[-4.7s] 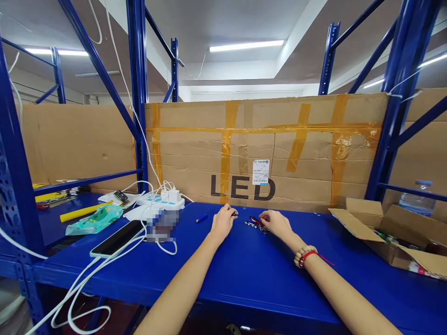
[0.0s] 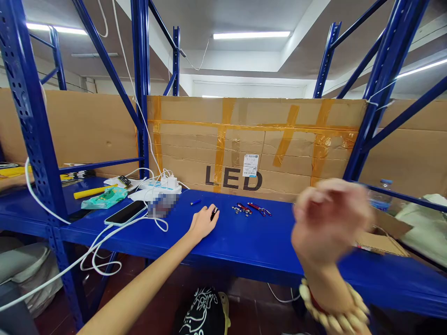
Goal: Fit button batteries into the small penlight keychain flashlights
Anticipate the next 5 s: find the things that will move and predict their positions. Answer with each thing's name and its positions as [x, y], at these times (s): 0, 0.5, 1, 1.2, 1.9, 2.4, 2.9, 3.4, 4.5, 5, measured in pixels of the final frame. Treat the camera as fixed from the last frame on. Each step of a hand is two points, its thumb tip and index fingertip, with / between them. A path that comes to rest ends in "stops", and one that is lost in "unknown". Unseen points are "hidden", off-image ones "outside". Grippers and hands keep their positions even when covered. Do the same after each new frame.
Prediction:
black penlight flashlight: [213, 214] [224, 210] [225, 206] [222, 208] [223, 212] [225, 210] [226, 210] [226, 211] [226, 208] [228, 211]
left hand: [218, 214]/[216, 210] [226, 214]/[225, 210] [227, 211]/[226, 207] [226, 210]/[225, 206] [227, 215]/[227, 211] [226, 215]/[226, 209] [228, 217]/[228, 211] stops
right hand: [331, 196]/[303, 190] [237, 206]/[238, 203] [236, 211]/[237, 209] [234, 209]/[235, 208] [227, 209]/[225, 208] [228, 210]/[226, 209] [230, 208]/[229, 207] stops

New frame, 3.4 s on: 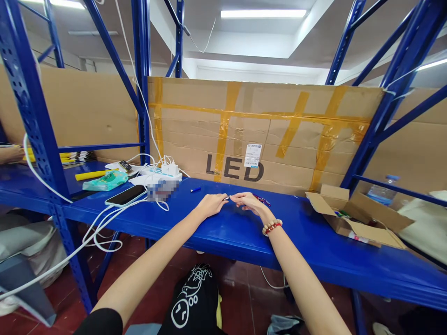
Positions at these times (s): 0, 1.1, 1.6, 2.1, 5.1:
black penlight flashlight: [226, 198] [226, 195] [227, 198] [225, 198] [189, 215]
left hand: [227, 204]/[227, 199] [226, 202]/[226, 196] [227, 205]/[227, 198] [226, 203]/[227, 200] [191, 224]/[190, 217]

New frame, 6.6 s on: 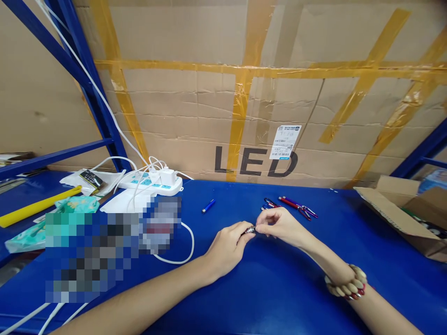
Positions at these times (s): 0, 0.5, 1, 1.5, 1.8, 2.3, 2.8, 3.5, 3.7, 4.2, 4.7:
silver button battery: [254, 229] [252, 230] [249, 221] hidden hidden hidden hidden hidden hidden hidden hidden
left hand: [251, 231]/[256, 238] [248, 236]/[254, 240] [246, 225]/[251, 225] [249, 234]/[254, 241] [247, 238]/[253, 235] [248, 234]/[253, 237] [249, 226]/[254, 230] [251, 228]/[254, 234] [251, 230]/[255, 233] [252, 232]/[255, 235] [254, 234]/[256, 238]
right hand: [252, 228]/[258, 230] [247, 235]/[255, 239] [248, 221]/[251, 226] [253, 231]/[255, 233] [249, 233]/[253, 235] [250, 233]/[254, 236] [272, 201]/[274, 206] [282, 207]/[282, 208] [286, 214]/[285, 214] [285, 215]/[285, 214] [281, 212]/[281, 212]

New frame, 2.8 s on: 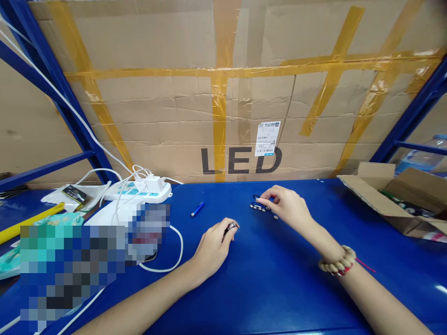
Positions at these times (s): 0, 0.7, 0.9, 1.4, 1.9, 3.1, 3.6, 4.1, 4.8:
black penlight flashlight: [231, 227] [230, 230] [231, 231] [231, 234] [233, 235] [238, 234] stops
silver button battery: hidden hidden hidden hidden [265, 210] [240, 223] [239, 228] stops
left hand: [234, 226]/[240, 230] [236, 228]/[240, 233] [236, 229]/[241, 232] [237, 231]/[241, 234] [239, 233]/[242, 237] [242, 236]/[242, 240] [238, 232]/[239, 241] [239, 233]/[242, 237] [239, 233]/[243, 238]
right hand: [256, 199]/[260, 203] [269, 203]/[269, 204] [273, 209]/[273, 210] [273, 210]/[273, 210] [269, 208]/[269, 208] [238, 222]/[241, 224] [237, 228]/[239, 231] [238, 233]/[243, 235] [239, 231]/[245, 233]

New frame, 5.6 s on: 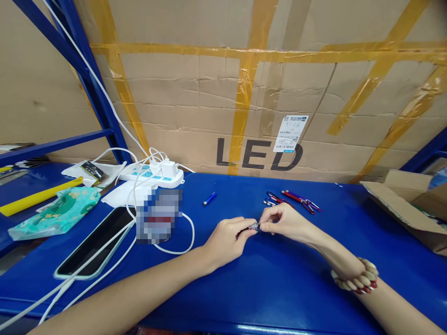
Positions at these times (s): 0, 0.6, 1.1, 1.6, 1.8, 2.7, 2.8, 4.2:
black penlight flashlight: [253, 227] [247, 219] [249, 218] [255, 227] [255, 230] [244, 219] [245, 218] [251, 226]
left hand: [254, 228]/[258, 236] [249, 220]/[258, 220] [251, 219]/[257, 222] [256, 227]/[262, 234] [255, 230]/[261, 236] [250, 221]/[256, 219] [250, 219]/[255, 217] [250, 228]/[255, 231]
right hand: [256, 232]/[261, 230] [250, 216]/[260, 228] [258, 218]/[256, 216] [261, 229]/[261, 228] [259, 230]/[264, 230] [252, 219]/[258, 226] [253, 218]/[256, 219] [252, 226]/[261, 235]

